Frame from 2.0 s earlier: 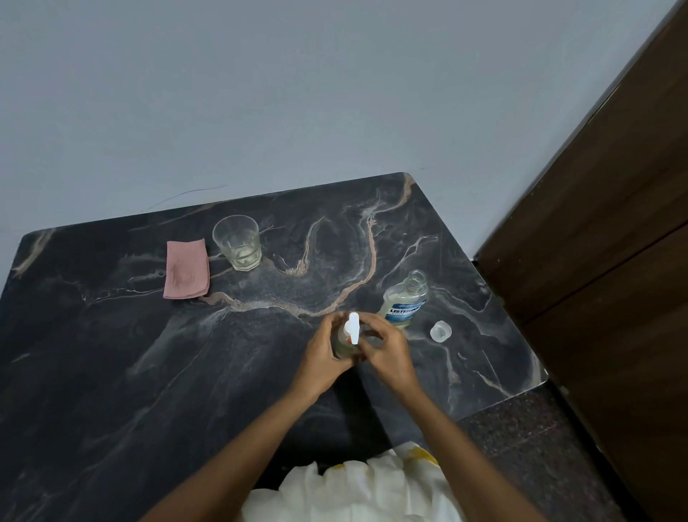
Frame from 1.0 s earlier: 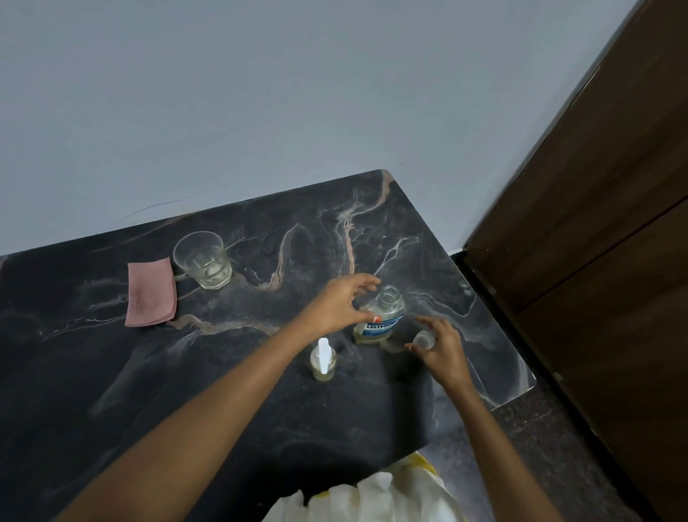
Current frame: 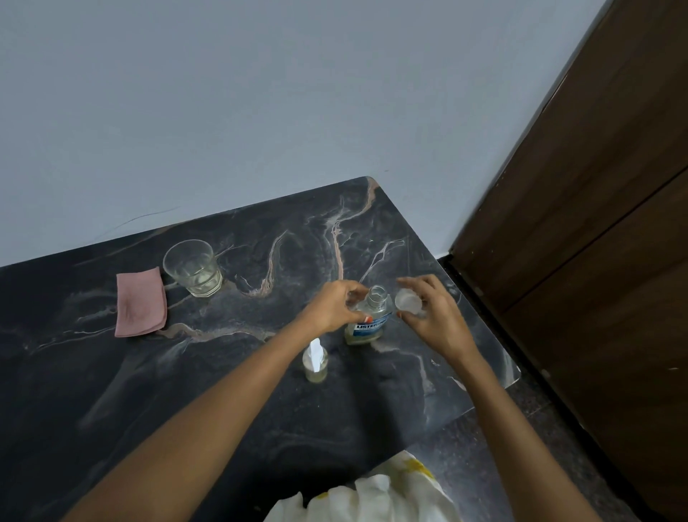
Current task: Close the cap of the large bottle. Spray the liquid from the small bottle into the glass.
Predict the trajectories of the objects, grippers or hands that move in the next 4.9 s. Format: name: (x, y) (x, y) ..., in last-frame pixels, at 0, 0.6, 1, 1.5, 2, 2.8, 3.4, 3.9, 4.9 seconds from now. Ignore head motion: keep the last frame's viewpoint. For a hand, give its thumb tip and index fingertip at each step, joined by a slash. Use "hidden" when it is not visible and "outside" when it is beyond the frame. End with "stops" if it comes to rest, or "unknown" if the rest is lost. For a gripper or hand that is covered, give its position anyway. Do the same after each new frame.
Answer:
translucent white bottle cap: (407, 301) (381, 290) (376, 295) (375, 298) (375, 296) (376, 293) (365, 284) (377, 294) (377, 294)
left hand: (370, 320)/(367, 289) (371, 319)/(365, 292) (371, 320)/(367, 293) (371, 319)/(367, 293) (371, 319)/(366, 292) (374, 318)/(366, 297) (340, 307)/(336, 273) (226, 286)/(210, 255) (201, 282)/(180, 249)
right hand: (395, 313)/(396, 281) (387, 300)/(373, 279) (379, 301)/(363, 280) (387, 296)/(357, 286) (372, 305)/(358, 279) (371, 298)/(363, 280) (346, 282)/(356, 271) (240, 279)/(241, 260) (198, 286)/(196, 241)

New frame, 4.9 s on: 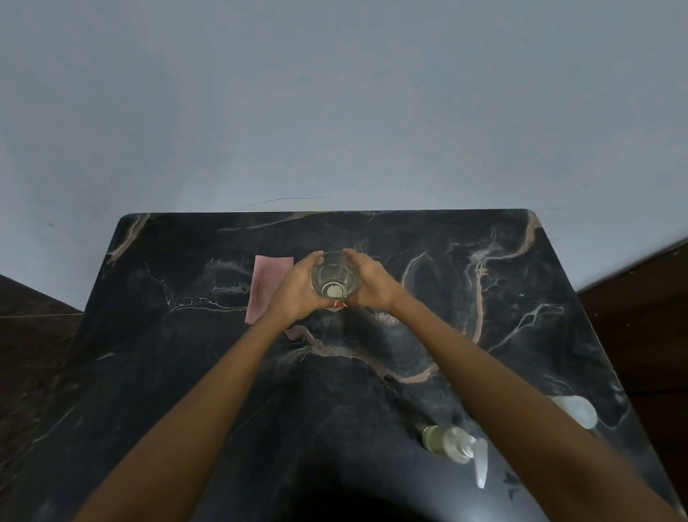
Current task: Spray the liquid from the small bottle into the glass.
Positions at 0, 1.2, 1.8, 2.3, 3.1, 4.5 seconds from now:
small clear spray bottle with white nozzle: (451, 443) (451, 443) (451, 443) (451, 443) (451, 443) (430, 461)
clear drinking glass: (334, 277) (350, 445) (352, 446) (356, 444) stops
left hand: (343, 301)/(328, 256) (360, 500)/(344, 409) (359, 497)/(343, 408) (367, 501)/(342, 397) (370, 491)/(351, 400) (371, 493)/(352, 402)
right hand: (338, 304)/(345, 251) (348, 482)/(370, 401) (351, 488)/(373, 404) (401, 455)/(396, 402) (450, 471)/(431, 422) (405, 460)/(437, 416)

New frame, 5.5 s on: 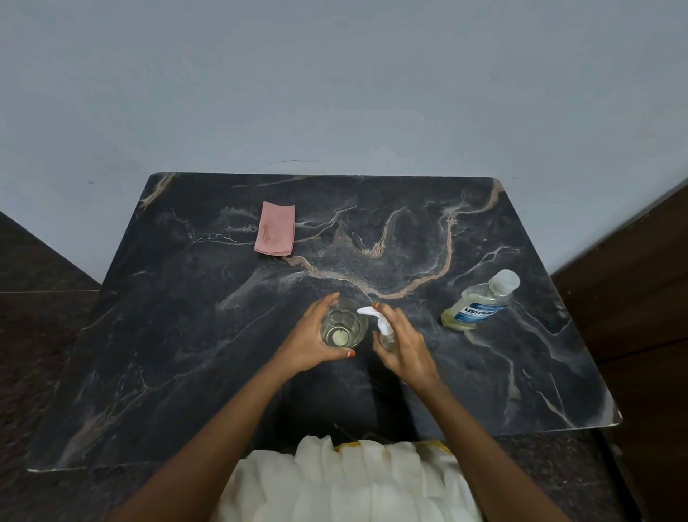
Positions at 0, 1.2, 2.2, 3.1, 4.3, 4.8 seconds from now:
small clear spray bottle with white nozzle: (385, 332) (384, 332) (385, 332) (410, 324) (405, 293) (386, 221)
clear drinking glass: (343, 325) (342, 325) (342, 324) (343, 324) (334, 294) (330, 227)
left hand: (354, 354)/(339, 292) (354, 354)/(339, 292) (354, 354)/(339, 292) (353, 354)/(339, 293) (351, 321)/(328, 275) (347, 247)/(321, 217)
right hand: (373, 336)/(374, 302) (369, 337)/(371, 303) (371, 337)/(371, 303) (389, 326)/(396, 304) (386, 311)/(401, 288) (372, 240)/(386, 218)

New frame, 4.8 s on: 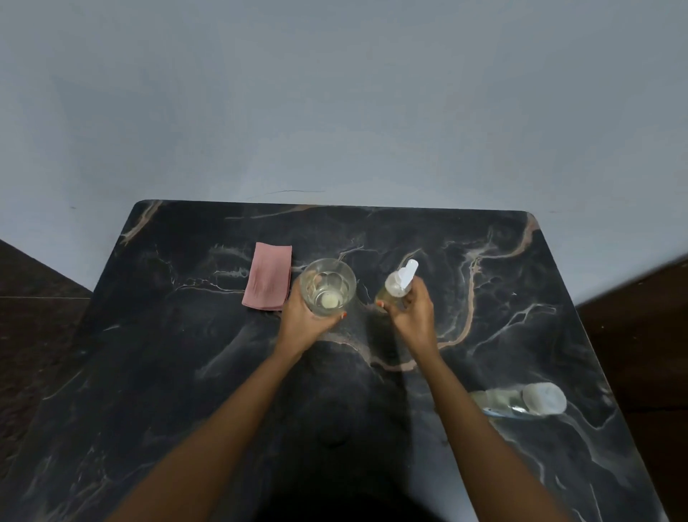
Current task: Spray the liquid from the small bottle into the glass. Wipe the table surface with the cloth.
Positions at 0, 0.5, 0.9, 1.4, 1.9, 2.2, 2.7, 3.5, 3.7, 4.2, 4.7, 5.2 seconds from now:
small clear spray bottle with white nozzle: (396, 286) (385, 258) stops
large Listerine bottle: (505, 403) (505, 403) (505, 403) (505, 403) (505, 403) (505, 403) (505, 403) (492, 362) (480, 314) (458, 260) stops
translucent white bottle cap: (544, 399) (544, 399) (544, 399) (544, 399) (544, 399) (544, 399) (544, 399) (526, 348) (510, 292) (479, 233) stops
clear drinking glass: (328, 287) (327, 264) stops
left hand: (348, 314)/(318, 274) (347, 285)/(314, 252) (345, 285)/(314, 252) (342, 290)/(314, 250) (342, 331)/(312, 288) (382, 385)/(363, 333) (467, 427)/(456, 368) (476, 367)/(475, 344) (465, 319)/(466, 298) (445, 263)/(441, 248) (447, 262)/(442, 246) (438, 288)/(424, 262)
right hand: (378, 303)/(396, 276) (373, 272)/(387, 247) (376, 277)/(388, 251) (378, 281)/(392, 250) (390, 335)/(401, 306) (412, 390)/(422, 363) (495, 440)/(508, 425) (483, 371)/(503, 345) (473, 322)/(492, 302) (452, 266)/(466, 252) (451, 268)/(463, 253) (460, 288)/(477, 267)

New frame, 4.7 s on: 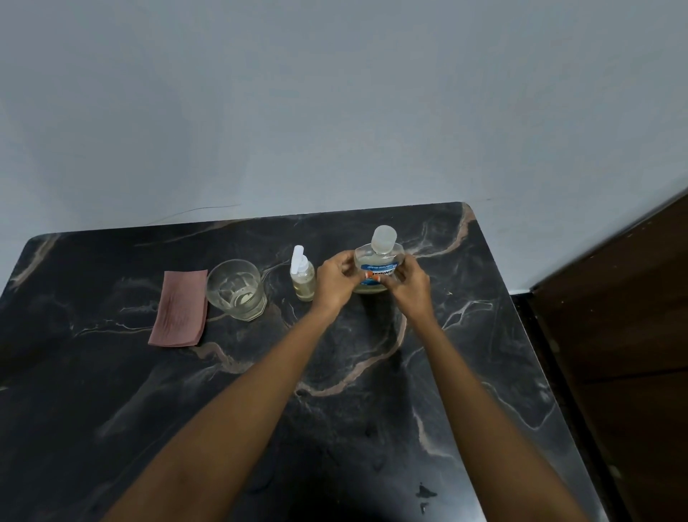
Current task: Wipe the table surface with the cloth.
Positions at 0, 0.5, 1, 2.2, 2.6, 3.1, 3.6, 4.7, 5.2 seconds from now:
folded pink cloth: (179, 309) (179, 309) (179, 309) (181, 308) (179, 320) (208, 408) (304, 469) (305, 464) (339, 437)
left hand: (368, 273)/(362, 255) (358, 302)/(344, 274) (315, 356)/(307, 320) (161, 321)/(162, 297) (153, 336)/(157, 308) (183, 427)/(180, 388) (284, 496)/(286, 445) (228, 473)/(229, 425) (227, 471)/(227, 425)
right hand: (374, 277)/(387, 258) (385, 298)/(402, 273) (333, 351)/(342, 330) (188, 323)/(198, 304) (187, 336)/(190, 313) (222, 417)/(219, 402) (325, 488)/(313, 467) (275, 490)/(289, 445) (316, 446)/(323, 409)

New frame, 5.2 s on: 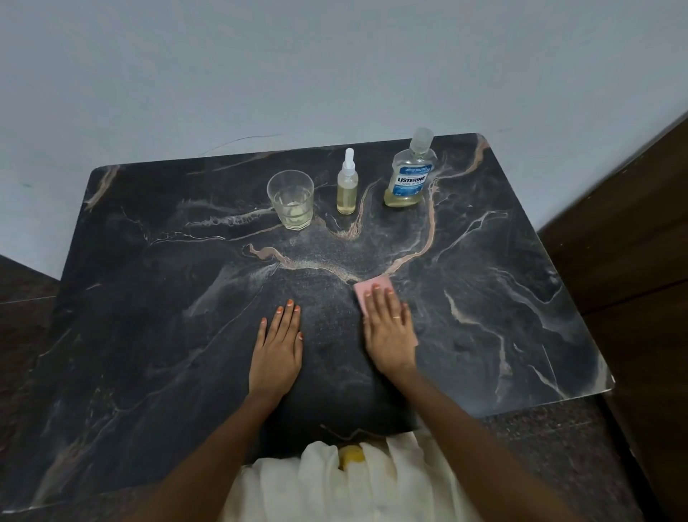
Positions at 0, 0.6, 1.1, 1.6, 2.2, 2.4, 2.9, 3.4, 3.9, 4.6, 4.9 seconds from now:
folded pink cloth: (385, 314) (372, 321) (446, 330) (399, 344) (485, 337) (453, 327) (495, 347) (451, 288) (359, 316) (367, 326) (348, 330)
left hand: (298, 334)/(292, 305) (298, 334)/(293, 305) (297, 335)/(292, 306) (297, 334)/(292, 306) (298, 334)/(292, 306) (297, 334)/(292, 307) (298, 336)/(293, 307) (299, 334)/(292, 305) (298, 334)/(292, 305) (303, 332)/(297, 305) (337, 342)/(328, 330)
right hand: (367, 321)/(369, 293) (349, 329)/(356, 298) (428, 335)/(432, 306) (377, 355)/(379, 325) (463, 337)/(473, 311) (428, 329)/(440, 302) (474, 349)/(483, 321) (429, 289)/(441, 267) (345, 337)/(337, 309) (345, 336)/(349, 311) (353, 334)/(346, 315)

